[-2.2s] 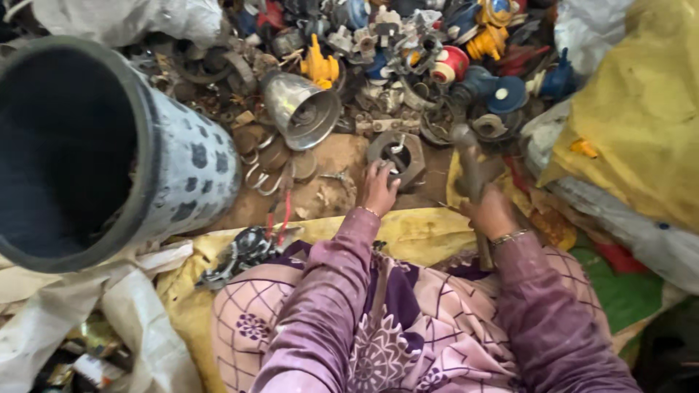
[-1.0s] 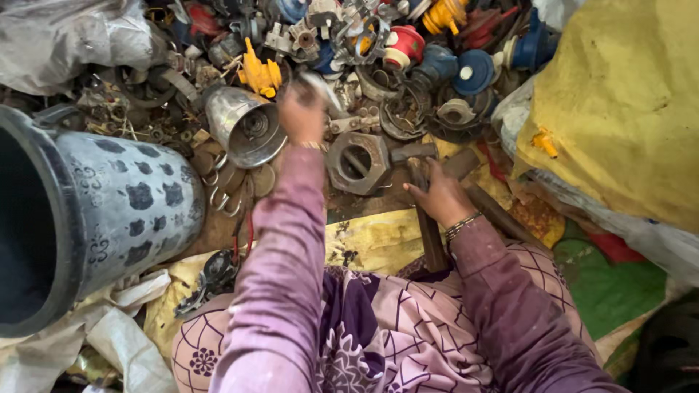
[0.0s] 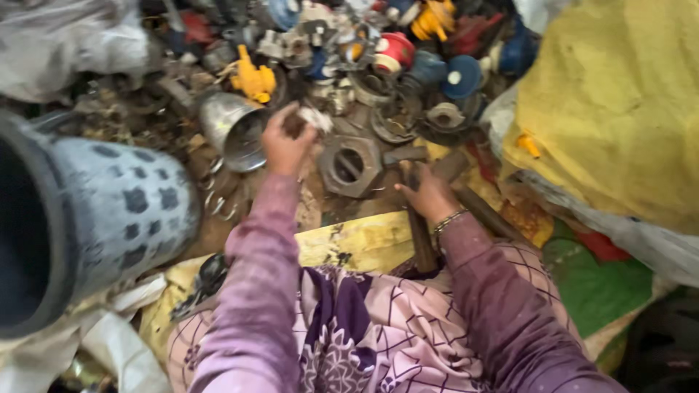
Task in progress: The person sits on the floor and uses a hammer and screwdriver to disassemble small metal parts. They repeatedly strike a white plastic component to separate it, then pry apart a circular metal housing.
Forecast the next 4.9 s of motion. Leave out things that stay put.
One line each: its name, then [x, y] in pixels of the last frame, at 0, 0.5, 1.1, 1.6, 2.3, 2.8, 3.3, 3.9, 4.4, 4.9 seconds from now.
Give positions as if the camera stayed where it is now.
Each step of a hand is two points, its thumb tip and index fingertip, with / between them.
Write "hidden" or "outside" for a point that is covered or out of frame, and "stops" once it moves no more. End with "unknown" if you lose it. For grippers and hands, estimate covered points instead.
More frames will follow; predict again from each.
white terminal block with rusty screws: [308, 119] [311, 212] [316, 197] [326, 170] [304, 209] [331, 214] [360, 202] stops
left hand: [308, 122]/[292, 105] [271, 187]/[270, 180] [290, 152]/[290, 147] [318, 146]/[311, 141] [283, 194]/[297, 185] [306, 232]/[330, 195] [371, 222]/[358, 177] [368, 214]/[357, 176] [371, 215]/[363, 183] [372, 212]/[363, 180]
right hand: [397, 186]/[422, 161] [422, 172]/[430, 150] [342, 200]/[341, 169] [352, 184]/[351, 164] [392, 188]/[389, 180] [383, 201]/[375, 176] [381, 186]/[377, 175] [375, 198]/[371, 193] [379, 197]/[378, 201] [381, 197]/[380, 198]

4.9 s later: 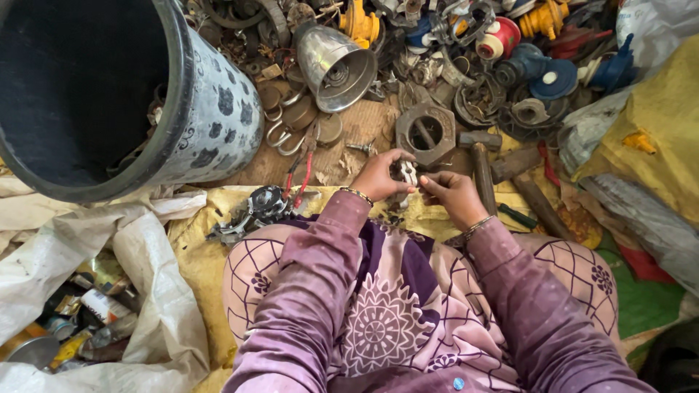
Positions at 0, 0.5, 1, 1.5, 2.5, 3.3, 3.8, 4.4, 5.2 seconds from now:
white terminal block with rusty screws: [405, 174] [405, 173] [408, 176] [406, 178] [410, 180] [405, 185] stops
left hand: [413, 191]/[412, 159] [412, 187]/[409, 157] [415, 192]/[413, 159] [411, 195]/[418, 161] [413, 196]/[419, 163] [404, 198]/[409, 172] [406, 202]/[415, 181] [410, 203]/[413, 177] [404, 198]/[410, 176]

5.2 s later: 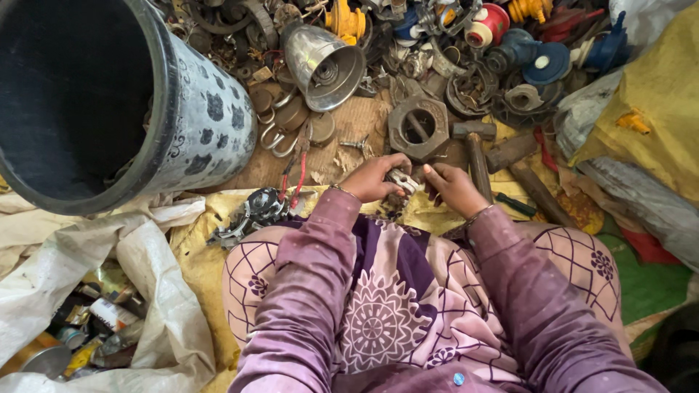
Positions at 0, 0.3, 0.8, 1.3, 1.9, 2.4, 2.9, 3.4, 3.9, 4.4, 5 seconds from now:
white terminal block with rusty screws: [402, 182] [403, 182] [407, 185] [406, 185] [405, 188] [408, 189] [408, 190] [412, 195] stops
left hand: [403, 193]/[407, 170] [402, 195]/[407, 171] [408, 198]/[415, 169] [408, 198]/[412, 173] [409, 205]/[409, 172] [411, 206]/[413, 175] [410, 207]/[415, 175] [411, 210]/[404, 178] [402, 201]/[412, 179] [406, 201]/[413, 183] [398, 195]/[407, 183]
right hand: [424, 170]/[421, 180] [422, 179]/[414, 179] [422, 179]/[424, 190] [428, 175]/[422, 178] [422, 183]/[417, 185] [421, 179]/[424, 190] [422, 184]/[425, 194] [426, 178]/[418, 177] [422, 181]/[415, 181] [421, 181]/[415, 186] [424, 179]/[419, 174]

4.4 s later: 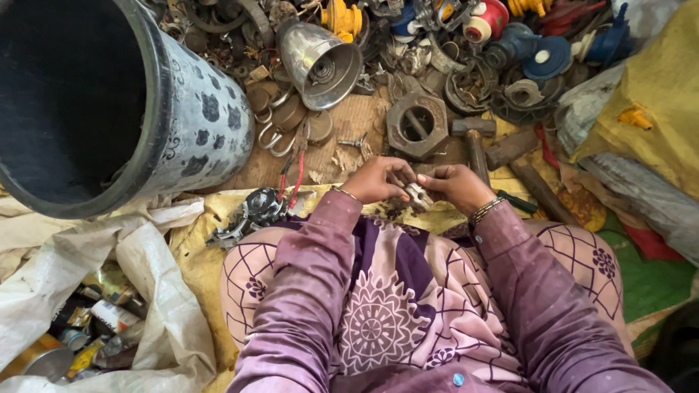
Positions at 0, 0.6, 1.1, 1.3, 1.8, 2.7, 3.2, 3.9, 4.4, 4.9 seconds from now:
white terminal block with rusty screws: [416, 196] [412, 196] [405, 191] [406, 190] [424, 169] [414, 174] [391, 160] [390, 150] [409, 140] [411, 139]
red-handled pliers: [297, 159] [297, 159] [301, 150] [304, 149] [417, 151] [487, 114] [533, 111] [428, 173] [445, 183] [439, 178]
left hand: [406, 199]/[413, 181] [397, 193]/[407, 180] [311, 171]/[302, 164] [317, 168]/[309, 163] [434, 204]/[419, 155] [401, 189]/[422, 147] [389, 167]/[397, 126] [398, 149]/[394, 129] [416, 133]/[415, 117] [424, 126]/[414, 117]
right hand: [421, 179]/[415, 184] [424, 177]/[418, 172] [421, 176]/[418, 175] [424, 173]/[422, 171] [432, 166]/[415, 168] [484, 146]/[468, 129] [520, 133]/[512, 112] [453, 182]/[430, 184] [473, 191]/[458, 194] [461, 192]/[449, 191]

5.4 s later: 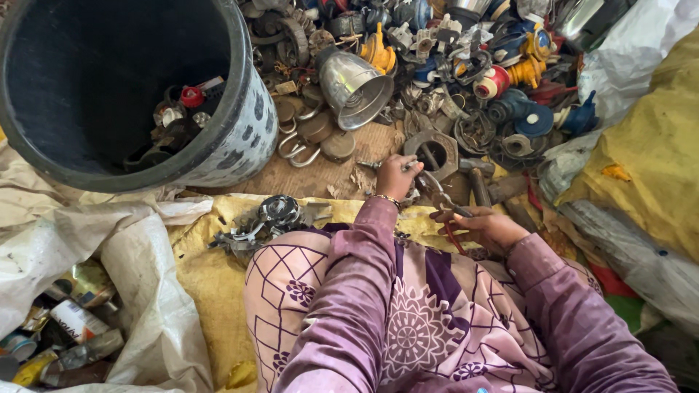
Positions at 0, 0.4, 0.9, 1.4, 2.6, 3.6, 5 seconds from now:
right hand: [457, 217]/[441, 219] [460, 215]/[440, 217] [460, 215]/[440, 218] [455, 217]/[441, 214] [459, 217]/[443, 218] [452, 206]/[430, 216] [448, 212]/[426, 216]

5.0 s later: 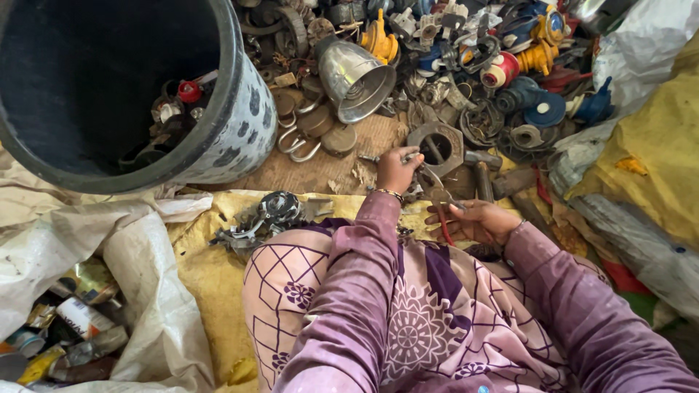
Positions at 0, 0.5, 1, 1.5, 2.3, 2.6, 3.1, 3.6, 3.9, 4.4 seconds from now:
white terminal block with rusty screws: [412, 164] [414, 163] [418, 164] [413, 167] [421, 167] [423, 167] [426, 167] [432, 171] stops
red-handled pliers: [441, 200] [443, 200] [454, 188] hidden hidden hidden [454, 235] stops
left hand: [423, 155]/[417, 147] [426, 157]/[420, 148] [430, 158]/[421, 151] [427, 159]/[418, 153] [435, 161]/[424, 155] [436, 162]/[426, 156] [440, 163]/[430, 156] [447, 169]/[439, 160] stops
right hand: [453, 206]/[431, 209] [448, 207]/[437, 213] [459, 208]/[468, 196] [442, 223]/[453, 215] [434, 171]/[427, 178] [431, 170]/[427, 174] [434, 177]/[443, 173] [439, 182]/[448, 181] [437, 182]/[453, 179] [440, 180]/[446, 186]

